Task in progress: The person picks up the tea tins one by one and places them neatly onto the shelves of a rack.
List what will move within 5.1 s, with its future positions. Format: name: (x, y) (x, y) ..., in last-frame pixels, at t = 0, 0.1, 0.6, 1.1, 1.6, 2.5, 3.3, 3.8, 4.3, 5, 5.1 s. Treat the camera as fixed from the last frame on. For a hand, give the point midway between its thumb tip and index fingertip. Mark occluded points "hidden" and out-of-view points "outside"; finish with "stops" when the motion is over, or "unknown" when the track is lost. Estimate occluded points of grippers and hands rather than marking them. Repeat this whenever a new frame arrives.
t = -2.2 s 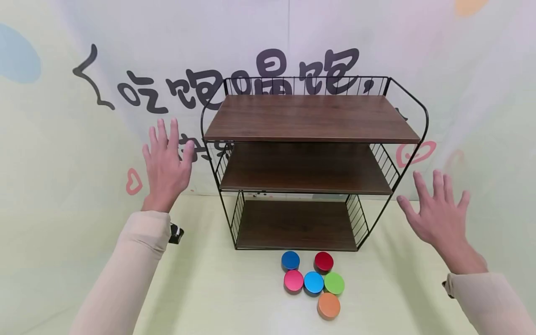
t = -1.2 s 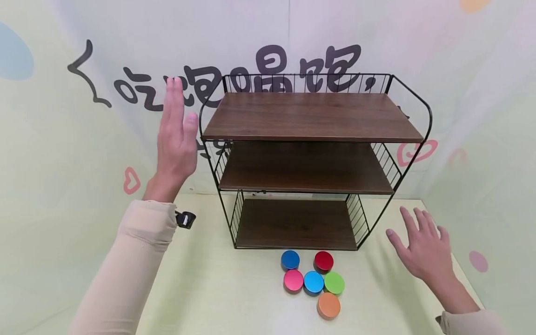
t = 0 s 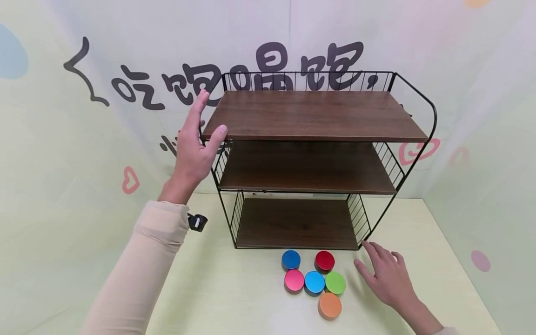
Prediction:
green tea tin: (335, 284) (335, 284) (335, 284) (335, 284) (335, 282) (335, 281) (341, 275) (345, 264) (348, 255) (354, 234) (354, 230)
right hand: (352, 251) (349, 253) (335, 268) (328, 278) (326, 284) (326, 285) (335, 278) (337, 267) (341, 259) (347, 238) (348, 235)

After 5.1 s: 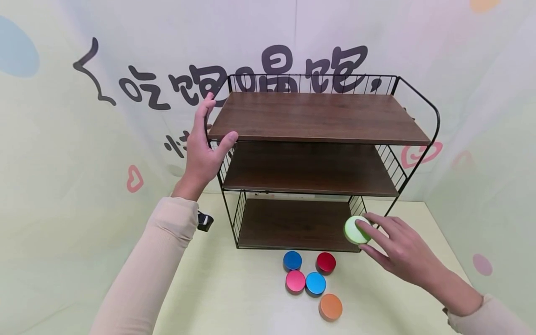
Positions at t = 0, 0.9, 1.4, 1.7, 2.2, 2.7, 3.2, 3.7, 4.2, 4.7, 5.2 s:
green tea tin: (357, 231) (369, 198) (378, 179) (389, 166) (402, 145) (410, 126) (416, 121) (411, 118) stops
right hand: (351, 235) (363, 203) (374, 185) (385, 172) (399, 150) (408, 130) (411, 124) (407, 118) (404, 116) (407, 117) (429, 130)

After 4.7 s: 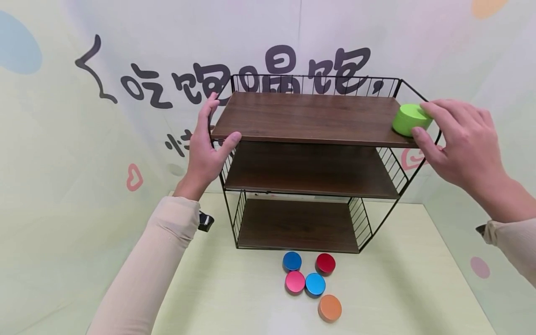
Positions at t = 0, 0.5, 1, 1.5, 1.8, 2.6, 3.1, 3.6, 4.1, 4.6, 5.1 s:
right hand: (410, 119) (432, 132) (421, 171) (395, 206) (371, 230) (334, 271) (319, 295) (315, 309) (316, 311) (316, 310) (319, 304)

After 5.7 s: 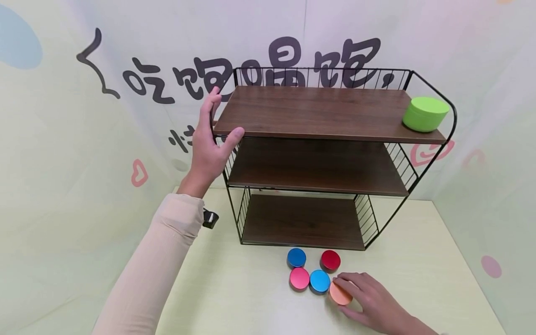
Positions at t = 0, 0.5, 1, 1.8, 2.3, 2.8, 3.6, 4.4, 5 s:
orange tea tin: (341, 292) (342, 287) (344, 270) (350, 235) (355, 211) (366, 182) (382, 143) (396, 113) (390, 114)
right hand: (326, 294) (327, 290) (332, 273) (338, 239) (341, 214) (353, 185) (372, 145) (383, 114) (377, 112)

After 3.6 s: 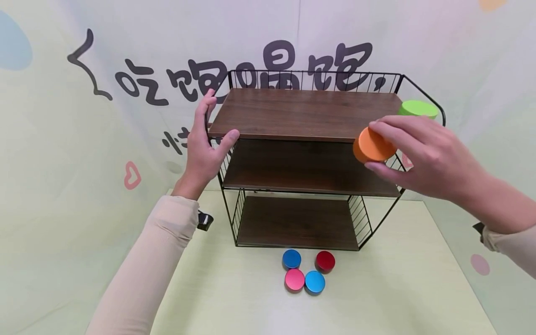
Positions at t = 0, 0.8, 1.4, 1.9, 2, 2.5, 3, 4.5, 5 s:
orange tea tin: (374, 145) (388, 116) (382, 116) stops
right hand: (364, 147) (375, 117) (369, 115) (366, 113) (366, 112) (386, 114) (396, 136) (332, 242) (327, 258)

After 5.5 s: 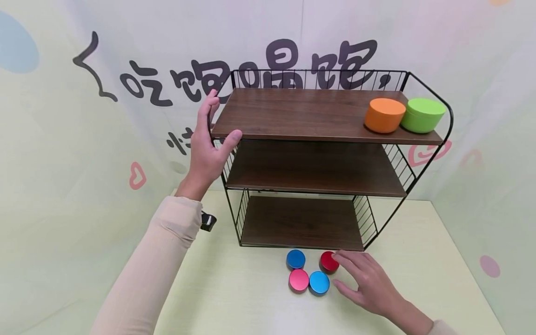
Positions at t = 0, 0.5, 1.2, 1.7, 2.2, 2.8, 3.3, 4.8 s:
light blue tea tin: (319, 283) (319, 283) (320, 282) (320, 282) (320, 282) (319, 282) (321, 280) (329, 257)
right hand: (324, 269) (316, 280) (310, 284) (307, 284) (308, 285) (307, 285) (309, 282) (317, 260)

